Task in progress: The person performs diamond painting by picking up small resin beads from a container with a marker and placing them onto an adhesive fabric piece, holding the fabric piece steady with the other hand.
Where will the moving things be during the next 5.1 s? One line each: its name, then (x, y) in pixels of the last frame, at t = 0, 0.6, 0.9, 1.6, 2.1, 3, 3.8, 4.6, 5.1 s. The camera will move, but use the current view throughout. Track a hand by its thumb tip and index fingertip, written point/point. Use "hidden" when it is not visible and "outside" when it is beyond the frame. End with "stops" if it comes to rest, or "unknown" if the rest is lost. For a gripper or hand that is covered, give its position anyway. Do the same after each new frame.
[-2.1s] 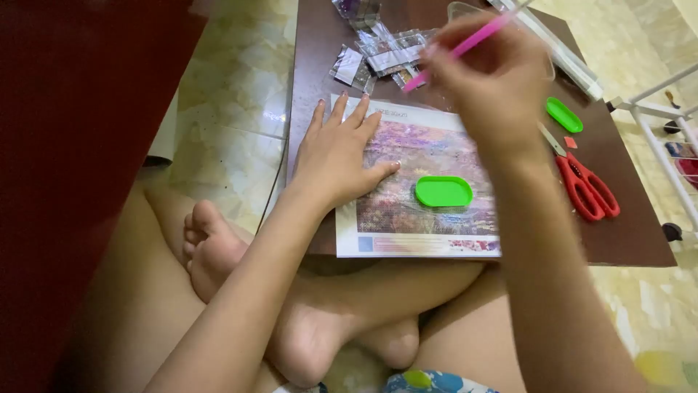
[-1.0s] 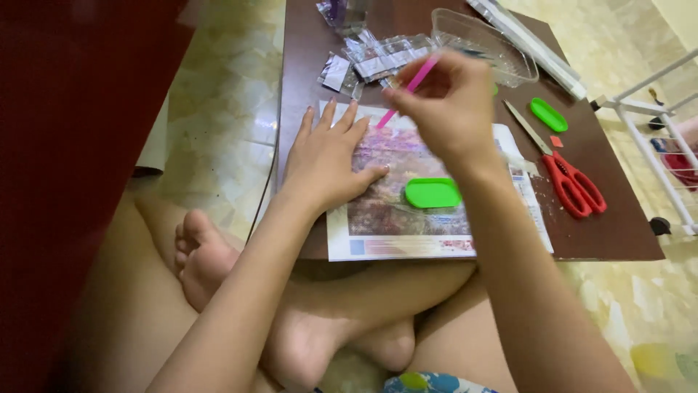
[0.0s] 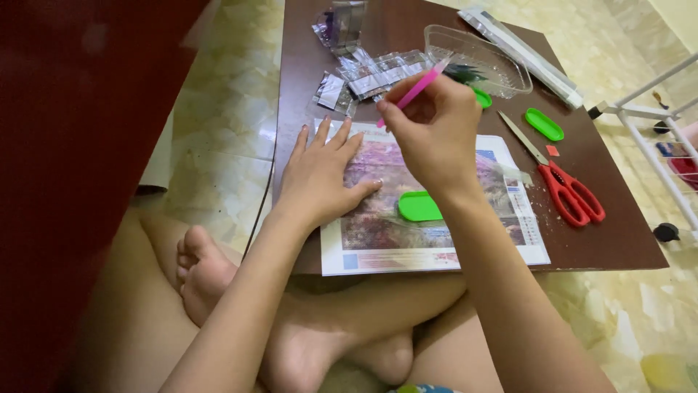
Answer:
pink applicator pen: (414, 92) (461, 104) (470, 109) (477, 120) stops
diamond painting canvas with clear film: (425, 196) (425, 196) (419, 185) (450, 181) stops
small plastic bag of red beads: hidden hidden hidden (443, 76) (448, 108) (431, 169) (430, 176) (433, 176) (444, 172)
left hand: (376, 185)/(356, 137) (386, 170)/(370, 126) (374, 150)/(360, 123) (403, 143)/(396, 135) (432, 100)/(423, 158) (412, 173)/(403, 180) (404, 189)/(402, 186) (407, 189)/(404, 185) (417, 168)/(412, 171)
right hand: (384, 109)/(386, 102) (412, 147)/(414, 133) (447, 152)/(451, 140) (441, 96)/(446, 75) (448, 110)/(450, 105) (430, 186)/(437, 161) (426, 198)/(433, 173) (429, 197)/(438, 173) (433, 193)/(441, 171)

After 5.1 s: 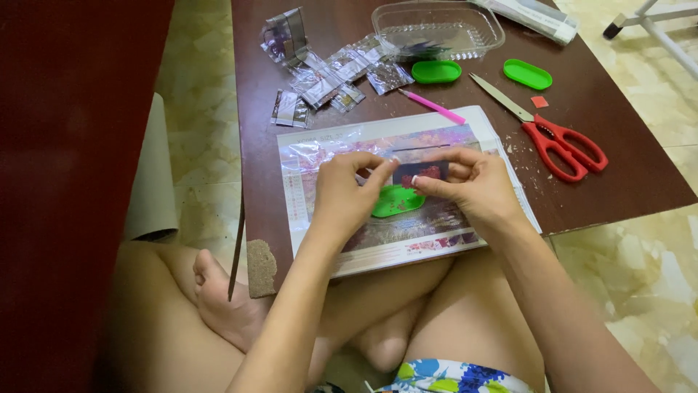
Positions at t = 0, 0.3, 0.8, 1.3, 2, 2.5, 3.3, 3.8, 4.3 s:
pink applicator pen: (433, 106) (433, 106) (433, 106) (433, 106) (433, 106) (447, 118) (433, 226) (410, 221) (407, 220)
green oval bead tray: (397, 200) (397, 200) (397, 200) (397, 200) (397, 200) (397, 200) (408, 215) (390, 203) (388, 200)
diamond painting canvas with clear film: (401, 188) (401, 188) (401, 188) (401, 188) (401, 188) (401, 188) (420, 207) (403, 201) (394, 206)
small plastic bag of red beads: (419, 168) (423, 147) (366, 142) (428, 16) (418, 50) stops
left hand: (392, 167)/(391, 170) (383, 148)/(383, 136) (358, 126)/(354, 128) (339, 118)/(340, 117) (339, 160)/(324, 139) (335, 151)/(324, 138) (326, 140)/(322, 139) (332, 115)/(316, 122) (335, 137)/(324, 141)
right hand: (414, 190)/(425, 162) (434, 161)/(436, 152) (412, 116)/(394, 139) (443, 5)/outside (431, 88)/(439, 81) (443, 118)/(433, 101) (405, 230)/(413, 190) (387, 219)/(397, 185) (390, 215)/(399, 183)

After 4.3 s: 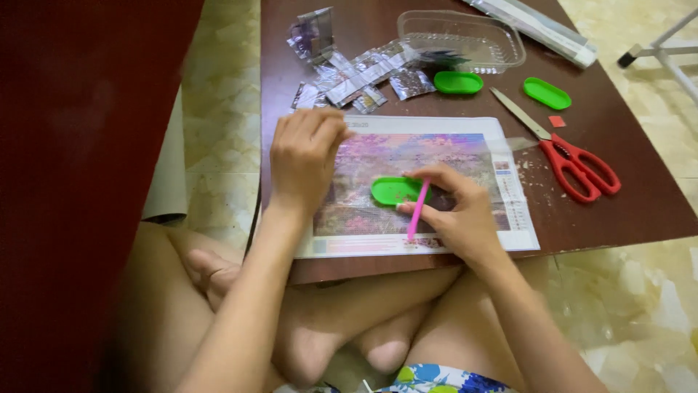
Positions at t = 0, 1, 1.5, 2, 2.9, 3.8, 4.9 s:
pink applicator pen: (419, 207) (393, 201) (390, 206) (386, 206) (407, 177) (413, 169) (377, 150)
green oval bead tray: (400, 191) (372, 189) (370, 193) (366, 193) (360, 192) stops
diamond painting canvas with clear film: (412, 184) (398, 190) (398, 197) (393, 195) (381, 190) stops
left hand: (356, 128)/(345, 132) (343, 202)/(326, 217) (311, 168)/(274, 162) (332, 182)/(304, 149) (331, 187)/(299, 147) stops
right hand: (399, 208)/(410, 178) (372, 211)/(382, 172) (370, 214)/(377, 176) (368, 213)/(376, 174) (382, 174)/(386, 183) (386, 162)/(388, 171) (358, 145)/(358, 152)

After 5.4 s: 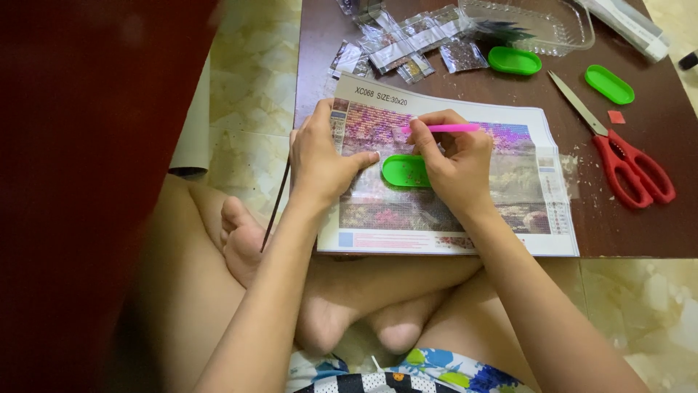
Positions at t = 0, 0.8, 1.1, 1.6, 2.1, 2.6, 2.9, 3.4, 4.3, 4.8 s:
pink applicator pen: (440, 129) (440, 128) (457, 123) (462, 157) (458, 159) (455, 114) (446, 116) (444, 117) (441, 118) (474, 136)
right hand: (413, 123)/(412, 127) (411, 121)/(411, 127) (433, 113)/(426, 121) (440, 150)/(434, 165) (433, 150)/(430, 165) (428, 110)/(423, 120) (418, 112)/(416, 120) (417, 113)/(415, 123) (416, 112)/(413, 122) (447, 128)/(438, 139)

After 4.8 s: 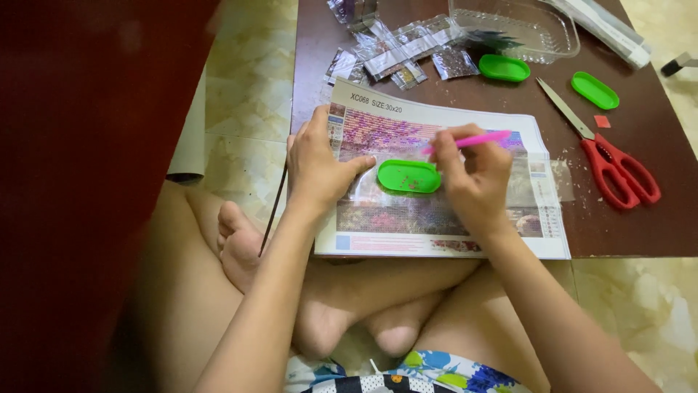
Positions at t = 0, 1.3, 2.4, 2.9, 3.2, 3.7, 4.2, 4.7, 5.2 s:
pink applicator pen: (467, 141) (447, 121) (436, 125) (436, 124) (439, 124) (471, 136) (453, 172) (459, 161) (446, 120)
right hand: (441, 132)/(432, 143) (420, 114)/(414, 125) (410, 119)/(408, 129) (410, 119)/(408, 128) (412, 118)/(409, 128) (445, 124)/(433, 136) (426, 163)/(423, 177) (432, 153)/(428, 165) (418, 115)/(414, 127)

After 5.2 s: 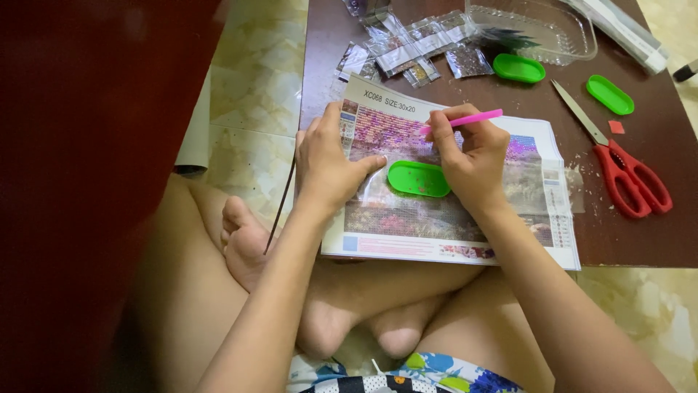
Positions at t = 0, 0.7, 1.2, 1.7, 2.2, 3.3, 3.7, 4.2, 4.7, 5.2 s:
pink applicator pen: (461, 121) (454, 123) (454, 124) (485, 145) (474, 171) (463, 123) (462, 123) (462, 124) (457, 125) (447, 147)
right hand: (432, 114)/(428, 127) (428, 115)/(426, 128) (428, 117)/(423, 128) (458, 132)/(447, 144) (451, 160)/(445, 177) (435, 113)/(430, 127) (437, 112)/(431, 127) (436, 113)/(431, 127) (432, 114)/(428, 130) (423, 129)/(420, 130)

